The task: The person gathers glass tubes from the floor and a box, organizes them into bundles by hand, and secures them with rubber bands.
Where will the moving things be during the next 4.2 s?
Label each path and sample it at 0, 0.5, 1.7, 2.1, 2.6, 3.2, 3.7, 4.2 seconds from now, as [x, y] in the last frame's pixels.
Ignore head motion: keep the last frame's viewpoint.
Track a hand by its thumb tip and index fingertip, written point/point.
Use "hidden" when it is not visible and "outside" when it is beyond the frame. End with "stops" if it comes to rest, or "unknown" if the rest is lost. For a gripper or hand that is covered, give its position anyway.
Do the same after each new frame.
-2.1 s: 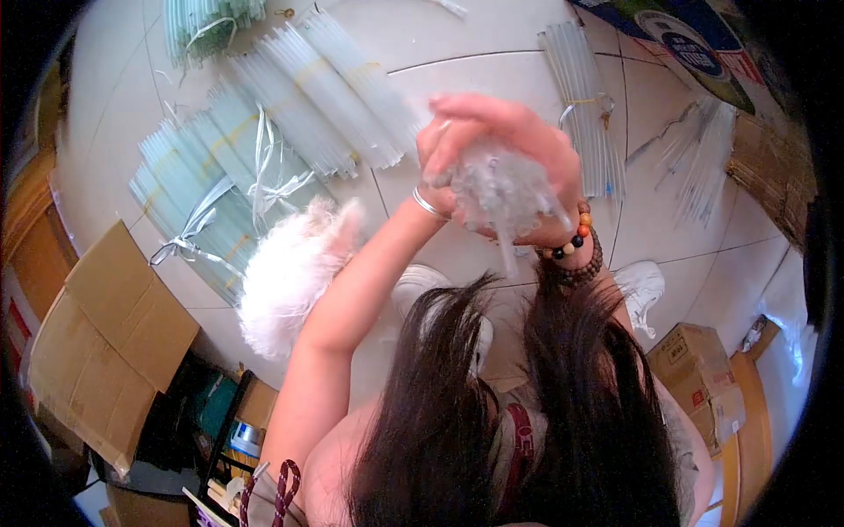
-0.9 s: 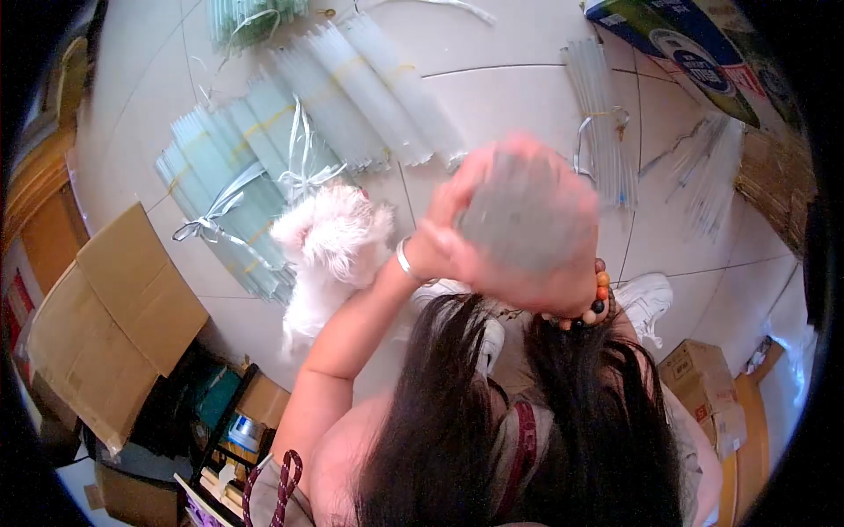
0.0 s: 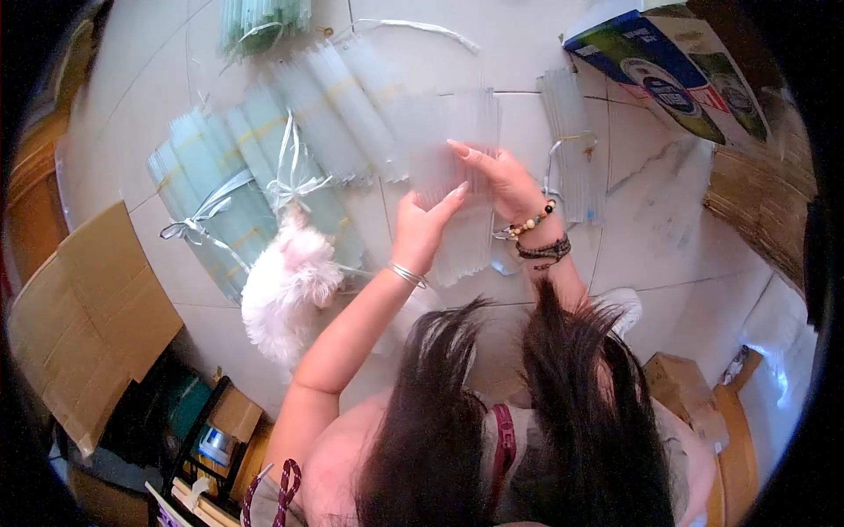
bunch of clear glass tubes: [448, 178] [421, 163] [479, 222] [496, 216] [490, 217] [492, 213] [497, 216] [483, 221]
bunch of clear glass tubes: hidden [530, 154] [520, 120] stops
left hand: [464, 190]/[457, 182] [456, 177]/[455, 171] [496, 199]/[502, 168] [492, 200]/[493, 181] [506, 196]/[505, 180] [506, 197]/[501, 180] [503, 193]/[502, 178] [503, 198]/[503, 187]
right hand: [461, 150]/[442, 146] [509, 133]/[499, 138] [441, 226]/[439, 206] [450, 231]/[440, 179] [545, 234]/[535, 183] [529, 215]/[512, 185] [703, 276]/[684, 263] [739, 168]/[721, 156]

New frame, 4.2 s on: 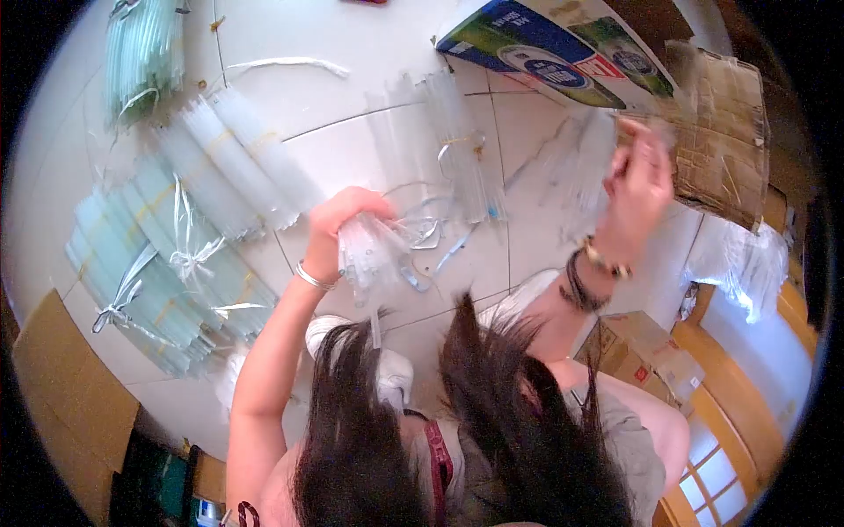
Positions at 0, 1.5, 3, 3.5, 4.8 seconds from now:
bunch of clear glass tubes: [372, 253] [344, 245] [341, 242] [328, 247] [324, 252]
left hand: [387, 224]/[384, 214] [379, 218]/[376, 208] [373, 213]/[360, 210] [371, 220]/[359, 213] [370, 222]/[359, 214]
right hand: [642, 134]/[619, 126] [613, 138]/[618, 155] [350, 51]/[372, 58] [379, 251]/[376, 225] [393, 282]/[381, 285]

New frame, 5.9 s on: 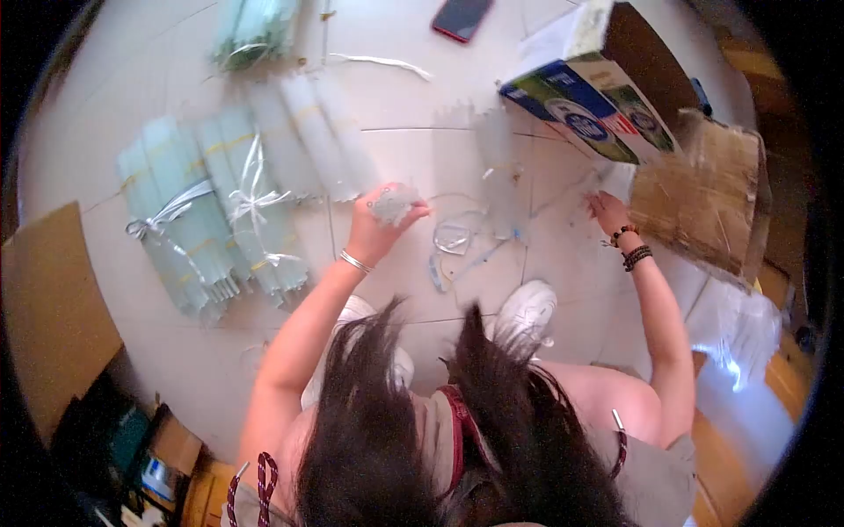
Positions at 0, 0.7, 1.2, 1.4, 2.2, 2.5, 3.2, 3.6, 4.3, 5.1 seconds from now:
bunch of clear glass tubes: [393, 206] [414, 253] [419, 231] [420, 243] [412, 240] [407, 233] [412, 233] [417, 238] [433, 246] [397, 224]
small bunch of long glass tubes: hidden hidden hidden hidden hidden hidden [450, 233] [455, 226] [536, 226] [415, 74]
left hand: [425, 212]/[416, 207] [430, 238]/[431, 226] [423, 218]/[422, 209] [433, 224]/[428, 217] [423, 222]/[426, 212] [420, 220]/[424, 201] [421, 220]/[427, 208] [425, 223]/[427, 210] [432, 228]/[432, 221] [415, 222]/[414, 215]
right hand: [588, 204]/[594, 204] [479, 236]/[472, 220] [458, 234]/[448, 215] [456, 240]/[438, 229] [451, 248]/[431, 220] [445, 242]/[424, 215] [441, 237]/[425, 215] [437, 228]/[437, 206] [652, 227]/[638, 239] [378, 72]/[381, 63]

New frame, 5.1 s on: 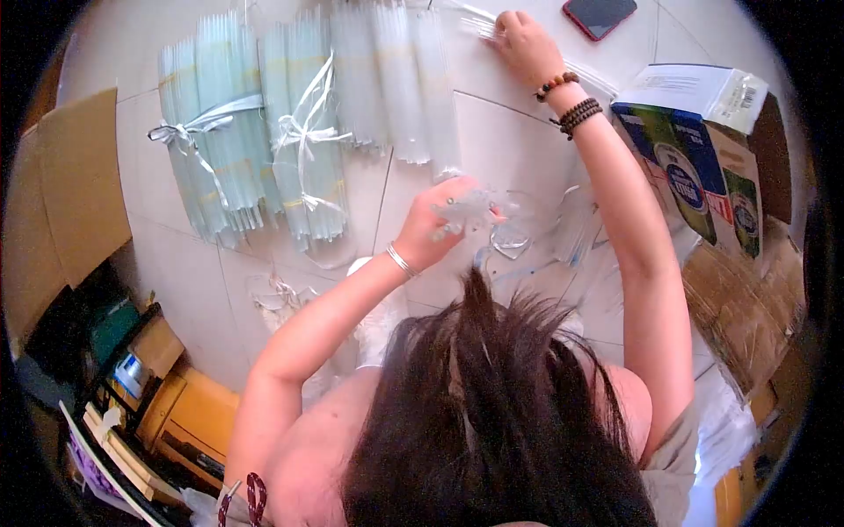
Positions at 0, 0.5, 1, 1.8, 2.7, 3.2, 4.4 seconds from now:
bunch of clear glass tubes: [466, 213] [495, 247] [486, 261] [491, 274] [503, 270] [498, 216] [489, 172]
small bunch of long glass tubes: [534, 53] [544, 80] hidden hidden [541, 99] stops
handful of thin glass tubes: hidden hidden hidden hidden hidden [565, 325] [544, 302]
left hand: [486, 219]/[488, 211] [493, 229]/[500, 223] [488, 242]/[497, 234] [489, 250]/[496, 240] [490, 258]/[498, 249] [469, 216]/[473, 201] [469, 189]/[465, 174]
right hand: [493, 34]/[500, 26] [498, 80]/[511, 42] [567, 251]/[566, 231] [527, 305]/[514, 272] [616, 232]/[612, 205] [498, 289]/[505, 264] [490, 237]/[513, 212]

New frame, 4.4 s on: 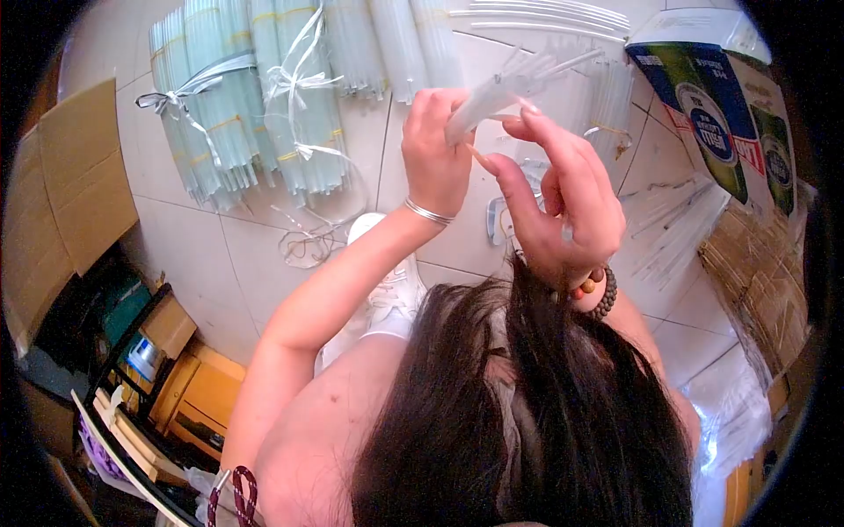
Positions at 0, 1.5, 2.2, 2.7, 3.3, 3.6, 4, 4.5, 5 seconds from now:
bunch of clear glass tubes: [494, 99] [481, 135] [477, 182] [461, 176] [466, 174] [463, 171] [472, 166] [474, 156] [476, 156]
handful of thin glass tubes: [568, 233] [681, 260] [619, 213] [575, 249] [536, 240] [526, 239] [522, 239] [528, 244] [527, 247]
left hand: [472, 119]/[467, 101] [470, 134]/[465, 117] [502, 167]/[493, 145] [498, 165]/[487, 142] [494, 162]/[484, 142] [491, 163]/[482, 141] [495, 163]/[486, 137] [493, 164]/[492, 147] [489, 164]/[480, 139]
right hand: [496, 155]/[520, 116] [693, 247]/[688, 250] [524, 211]/[548, 168] [500, 205]/[516, 179] [478, 200]/[489, 182] [474, 204]/[483, 186] [472, 203]/[477, 178] [463, 201]/[484, 164] [460, 209]/[472, 164]

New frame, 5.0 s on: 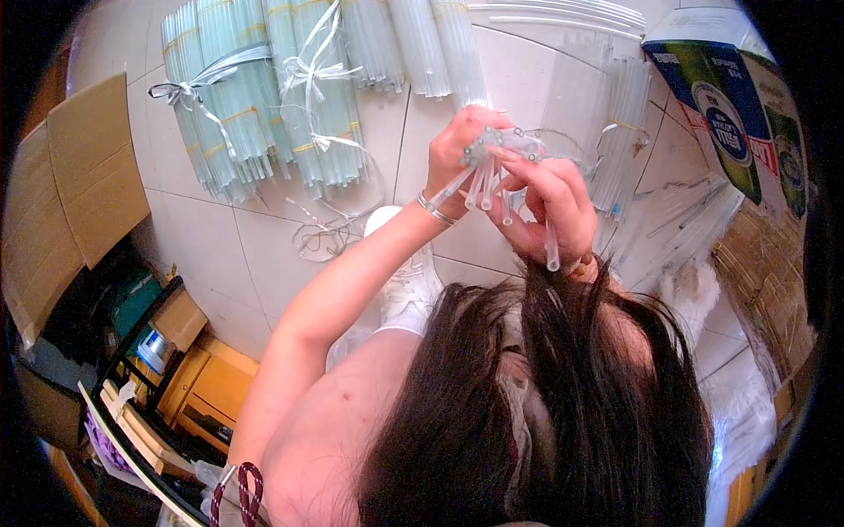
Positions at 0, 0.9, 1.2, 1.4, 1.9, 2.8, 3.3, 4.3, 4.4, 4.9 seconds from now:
bunch of clear glass tubes: [498, 149] [507, 155] [509, 150] [507, 146] [514, 140] [504, 193] [506, 176] [510, 154] [506, 157] [512, 164]
handful of thin glass tubes: [551, 241] [530, 217] [515, 210] [512, 219] [666, 246] [676, 178] [663, 191] [641, 215] [629, 216] [612, 230]
left hand: [510, 158]/[501, 132] [515, 164]/[509, 130] [520, 164]/[509, 130] [518, 159]/[506, 129] [512, 152]/[501, 134] [548, 194]/[518, 171] [546, 169]/[512, 152] [524, 151]/[520, 145] [522, 153]/[518, 147] [533, 165]/[523, 149]
right hand: [483, 202]/[498, 155] [476, 221]/[497, 189] [477, 199]/[499, 177] [479, 193]/[486, 169] [684, 306]/[682, 243] [614, 156]/[597, 148] [597, 163]/[586, 144] [559, 186]/[566, 157] [552, 183]/[560, 156] [552, 189]/[568, 162]

